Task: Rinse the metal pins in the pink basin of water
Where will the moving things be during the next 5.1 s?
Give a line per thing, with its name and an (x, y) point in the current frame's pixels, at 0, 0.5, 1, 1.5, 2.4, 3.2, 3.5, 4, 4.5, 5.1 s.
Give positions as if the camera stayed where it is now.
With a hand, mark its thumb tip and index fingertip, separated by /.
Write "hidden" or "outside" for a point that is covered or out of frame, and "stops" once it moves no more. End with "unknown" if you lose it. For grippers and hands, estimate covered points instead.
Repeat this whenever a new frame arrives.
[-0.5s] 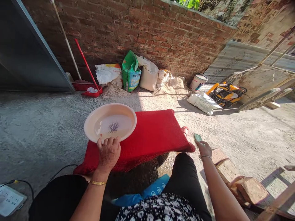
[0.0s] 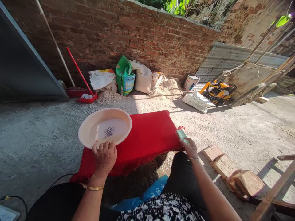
light green scrub brush: (183, 136) (190, 143) (166, 134) (165, 133) (165, 133) (164, 134) (155, 137) stops
left hand: (114, 147)/(115, 142) (115, 148)/(117, 143) (114, 148)/(117, 142) (114, 147)/(117, 144) (114, 148)/(117, 142) (117, 146)/(116, 146) (116, 132)/(117, 135) (120, 134)/(118, 137) (146, 108)/(146, 112) (156, 114)/(155, 119)
right hand: (181, 140)/(184, 139) (187, 145)/(190, 146) (163, 137)/(167, 135) (164, 137)/(168, 134) (164, 136)/(167, 133) (162, 139)/(165, 135) (155, 143)/(156, 138) (155, 145)/(156, 139) stops

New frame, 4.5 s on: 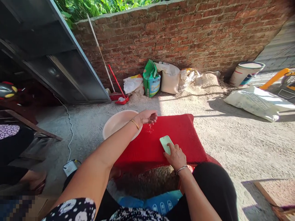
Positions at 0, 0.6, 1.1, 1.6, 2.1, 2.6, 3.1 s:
light green scrub brush: (167, 144) (166, 144) (173, 142) (150, 133) (168, 128) (175, 124) (171, 124)
left hand: (157, 111)/(156, 116) (168, 119)/(167, 124) (144, 153)/(148, 145) (144, 151)/(147, 144) stops
right hand: (165, 153)/(168, 145) (166, 153)/(168, 146) (171, 149)/(174, 143) (147, 139)/(149, 134) (167, 134)/(170, 129) (172, 127)/(176, 124) (171, 129)/(174, 125)

